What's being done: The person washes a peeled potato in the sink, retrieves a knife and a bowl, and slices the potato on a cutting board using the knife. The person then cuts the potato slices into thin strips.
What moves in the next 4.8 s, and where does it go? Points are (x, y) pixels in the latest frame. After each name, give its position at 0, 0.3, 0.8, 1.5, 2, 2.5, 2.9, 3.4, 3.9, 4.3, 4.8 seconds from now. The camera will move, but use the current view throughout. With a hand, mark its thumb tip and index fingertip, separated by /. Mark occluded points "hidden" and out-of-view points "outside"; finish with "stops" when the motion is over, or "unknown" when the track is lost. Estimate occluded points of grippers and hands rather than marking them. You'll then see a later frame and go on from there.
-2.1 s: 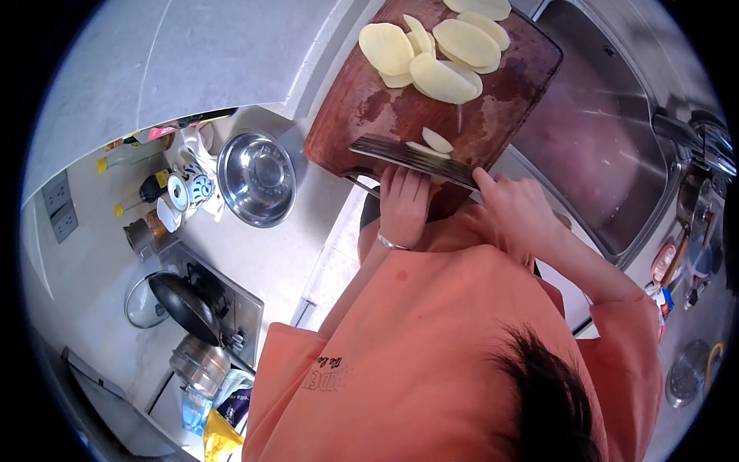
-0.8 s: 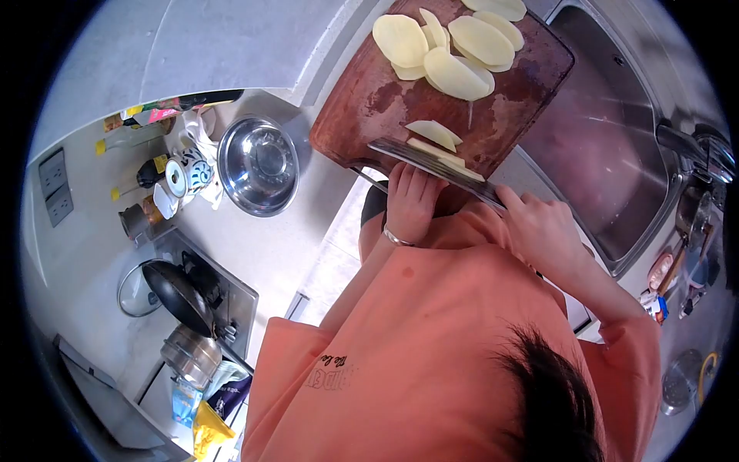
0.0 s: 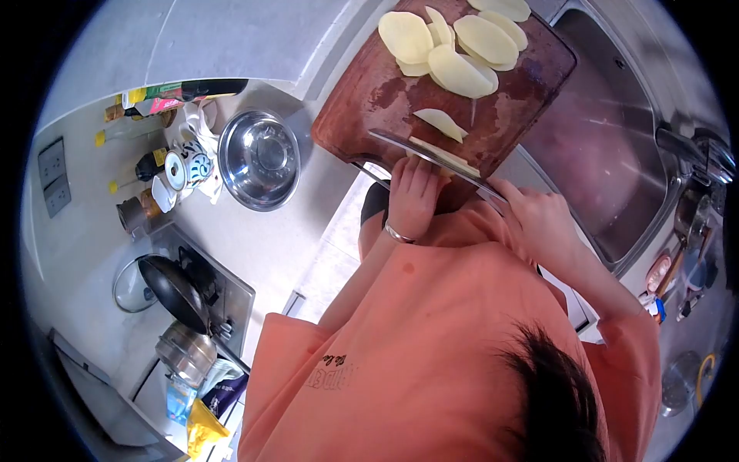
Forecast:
cleaver with patterned blade: (439, 161) (436, 159) (437, 146) (425, 156) (434, 157) (431, 162) (426, 124) (436, 165) (428, 127) (436, 153) (448, 166)
bunch of narrow potato slices: (441, 124) (441, 124) (441, 124) (441, 124) (441, 124) (441, 124) (441, 124) (441, 124) (441, 124) (441, 124) (466, 122)
left hand: (443, 181)/(437, 163) (441, 180)/(437, 163) (443, 179)/(435, 158) (440, 179)/(434, 162) (440, 180)/(435, 162) (438, 183)/(436, 167) (441, 179)/(435, 161) (437, 183)/(437, 169) (441, 180)/(436, 164) (365, 165)/(351, 152) (411, 140)/(418, 126)
right hand: (498, 211)/(503, 186) (496, 205)/(497, 184) (494, 185)/(483, 158) (482, 188)/(476, 163) (497, 199)/(482, 166) (487, 207)/(484, 170) (478, 168)/(464, 131) (489, 215)/(488, 178) (481, 164)/(467, 135) (511, 177)/(483, 141) (518, 174)/(493, 142)

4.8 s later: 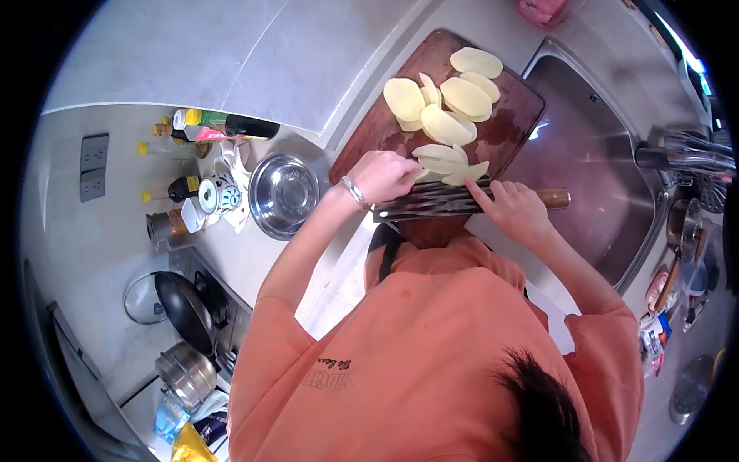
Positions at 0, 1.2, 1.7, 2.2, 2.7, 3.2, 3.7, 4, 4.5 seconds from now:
cleaver with patterned blade: (436, 201) (426, 204) (445, 181) (443, 155) (411, 184) hidden hidden hidden (441, 195)
peeled potato chunk: (424, 204) (424, 204) (424, 204) (406, 201) hidden hidden hidden hidden (426, 204)
bunch of narrow potato slices: (448, 164) (450, 160) (438, 159) (444, 137) stops
left hand: (407, 181)/(413, 170) (440, 169)/(445, 156) (336, 161)/(331, 154) (437, 229)/(435, 224) (441, 212)/(434, 209) (420, 194)/(415, 191) (404, 190)/(399, 189) (431, 186)/(426, 184) (434, 224)/(433, 219)
right hand: (495, 204)/(471, 179) (485, 208)/(470, 187) (489, 210)/(491, 202) (487, 173)/(487, 159) (433, 214)/(430, 195) (390, 235)/(383, 219) (367, 251)/(355, 239) (399, 221)/(385, 207) (497, 209)/(487, 192)

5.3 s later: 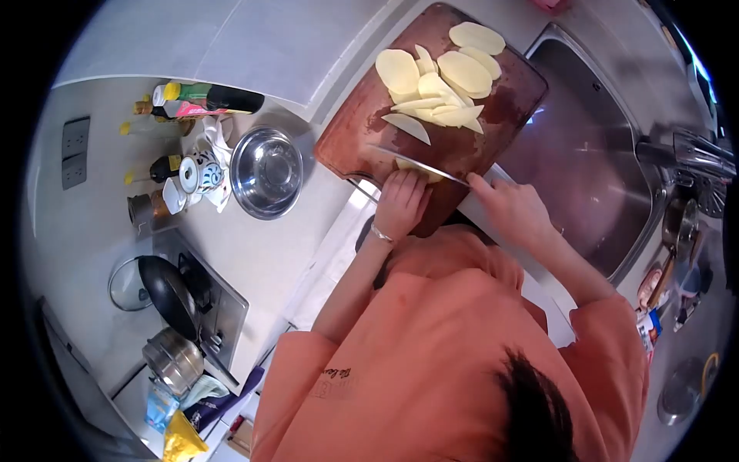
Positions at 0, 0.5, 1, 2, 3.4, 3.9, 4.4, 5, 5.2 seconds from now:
cleaver with patterned blade: (421, 165) (430, 185) (430, 184) (420, 174) (417, 171) (419, 177) (396, 159) (417, 161) (419, 150)
right hand: (490, 200)/(477, 180) (489, 232)/(480, 203) (493, 225)/(488, 207) (477, 210)/(481, 197) (473, 211)/(471, 193) (475, 224)/(480, 206) (456, 194)/(449, 175) (470, 194)/(465, 176) (471, 182)/(463, 164)

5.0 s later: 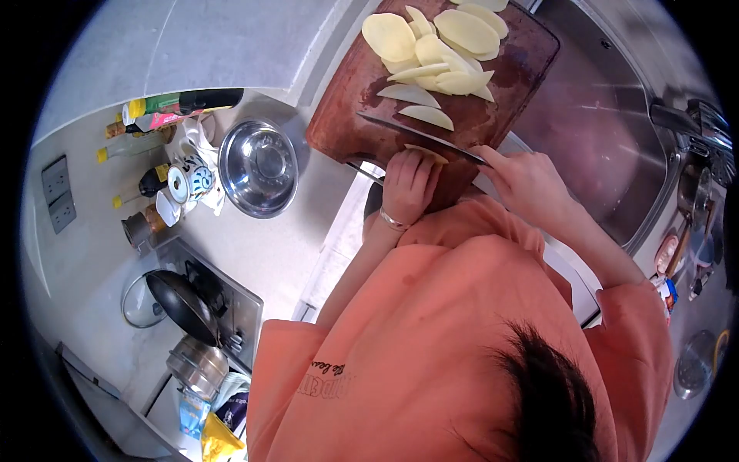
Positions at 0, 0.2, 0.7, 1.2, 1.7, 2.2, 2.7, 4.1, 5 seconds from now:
cleaver with patterned blade: (425, 137) (426, 125) (421, 147) (453, 158) (443, 157) (430, 141) (424, 149) (421, 148) (445, 166)
left hand: (435, 169)/(431, 156) (436, 168)/(433, 157) (436, 169)/(432, 156) (430, 152)/(435, 126) (422, 98)/(422, 88) (426, 182)/(427, 172) (420, 183)/(428, 159) (424, 155)/(430, 159) (423, 156)/(432, 160)
right hand: (489, 171)/(481, 152) (489, 158)/(478, 138) (488, 179)/(476, 159) (495, 172)/(480, 142) (501, 175)/(488, 149) (487, 176)/(492, 168) (482, 180)/(488, 173) (485, 184)/(482, 168) (510, 207)/(516, 192)

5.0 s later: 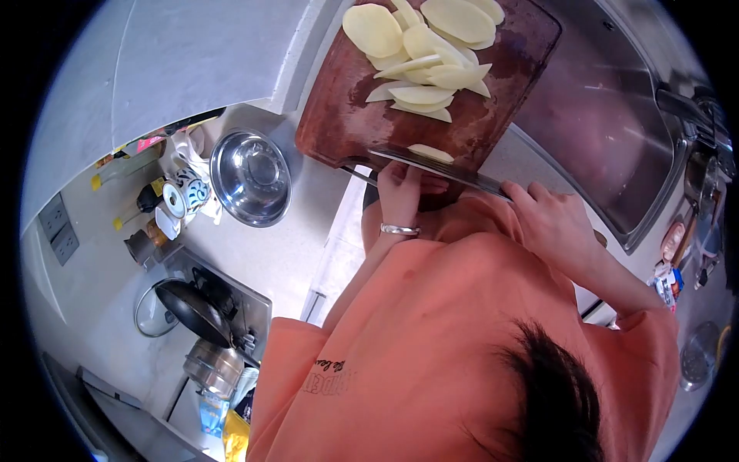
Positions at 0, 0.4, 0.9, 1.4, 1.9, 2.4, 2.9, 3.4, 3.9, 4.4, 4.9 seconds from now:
cleaver with patterned blade: (441, 170) (442, 170) (442, 173) (418, 160) (423, 152) (432, 177) (439, 192) (500, 182) (482, 149) (456, 155) (439, 159)
left hand: (418, 157)/(428, 159) (418, 158)/(427, 156) (418, 162)/(423, 152) (419, 155)/(431, 158) (422, 154)/(429, 164) (314, 184)/(305, 185) (431, 151)/(432, 144) (419, 158)/(424, 140) (426, 179)/(427, 158) (430, 182)/(429, 161) (421, 193)/(427, 169)
right hand: (510, 212)/(517, 196) (510, 212)/(517, 196) (521, 222)/(511, 192) (496, 201)/(487, 176) (494, 195)/(493, 175) (503, 207)/(498, 178) (502, 217)/(492, 187) (563, 224)/(556, 198) (542, 202)/(540, 184) (520, 196)/(515, 178) (512, 205)/(504, 178)

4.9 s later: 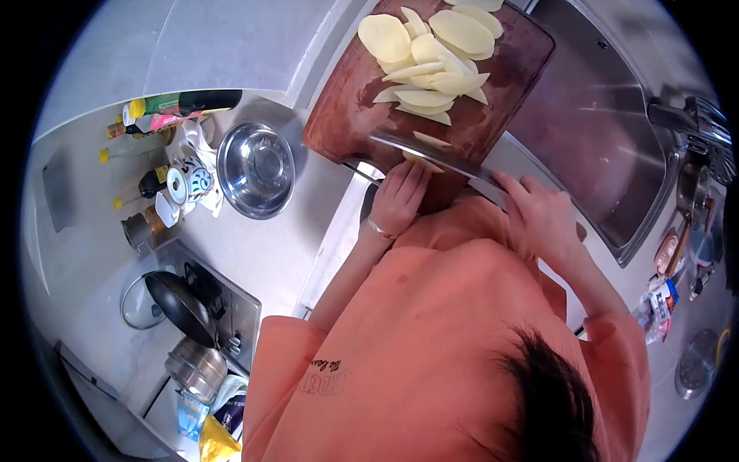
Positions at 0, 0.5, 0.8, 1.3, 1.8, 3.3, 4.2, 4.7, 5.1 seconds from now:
cleaver with patterned blade: (439, 156) (423, 166) (413, 160) (417, 170) (422, 172) (418, 166) (437, 128) (434, 134) (421, 149)
peeled potato chunk: (423, 162) (421, 157) (419, 155) (425, 160) (422, 161) (424, 165) (432, 137) (432, 137) (425, 149)
left hand: (420, 192)/(426, 168) (419, 187)/(423, 170) (418, 187)/(423, 169) (417, 190)/(420, 173) (416, 189)/(419, 173) (414, 190)/(418, 166) (439, 159)/(436, 142) (437, 162)/(434, 145) (427, 169)/(424, 156)
right hand: (507, 201)/(500, 176) (498, 213)/(487, 186) (483, 203)/(472, 176) (489, 211)/(478, 185) (493, 215)/(485, 192) (481, 203)/(482, 189) (496, 174)/(497, 161) (493, 175)/(492, 164) (480, 185)/(483, 174)

